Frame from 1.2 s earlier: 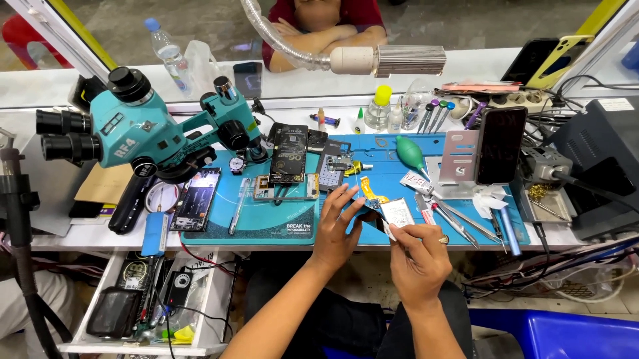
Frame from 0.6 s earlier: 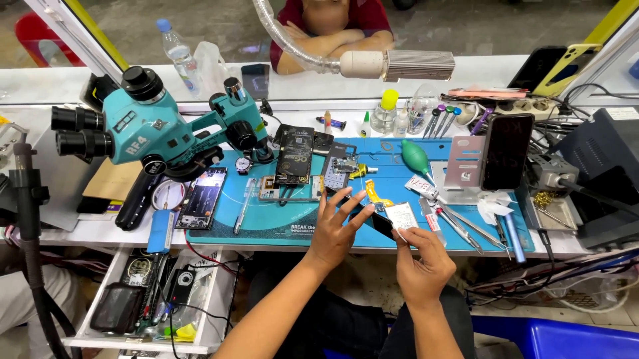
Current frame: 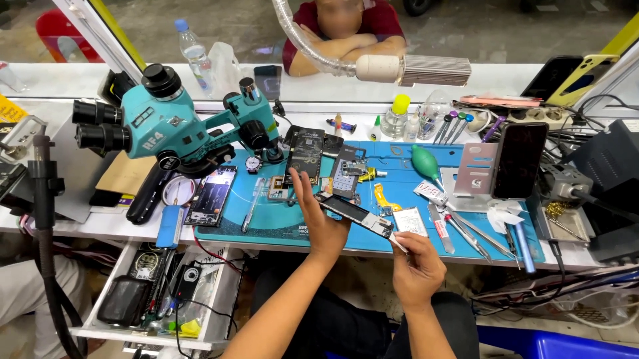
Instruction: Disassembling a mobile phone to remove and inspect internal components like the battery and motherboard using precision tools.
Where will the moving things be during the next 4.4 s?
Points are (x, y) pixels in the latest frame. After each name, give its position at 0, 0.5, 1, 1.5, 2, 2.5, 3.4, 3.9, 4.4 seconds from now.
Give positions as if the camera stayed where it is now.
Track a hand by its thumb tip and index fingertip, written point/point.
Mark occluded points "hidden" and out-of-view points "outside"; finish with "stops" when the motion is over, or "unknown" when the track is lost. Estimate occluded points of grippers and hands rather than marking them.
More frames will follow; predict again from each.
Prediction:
opened black phone body: (356, 214) (358, 211) (359, 215) (356, 212) (355, 212) (350, 210) stops
left hand: (353, 199)/(304, 175) (338, 211)/(329, 182) (363, 216)/(329, 182) (360, 212)/(329, 179) (360, 211)/(329, 180) (359, 210)/(330, 182) (355, 206)/(332, 184) (350, 203)/(332, 185) (339, 205)/(328, 183)
right hand: (394, 242)/(397, 240) (389, 239)/(393, 237) (383, 238)/(387, 241) (385, 239)/(389, 244) (381, 234)/(380, 238) (377, 231)/(374, 234) (378, 231)/(374, 236) (364, 224)/(362, 225) (371, 221)/(372, 225)

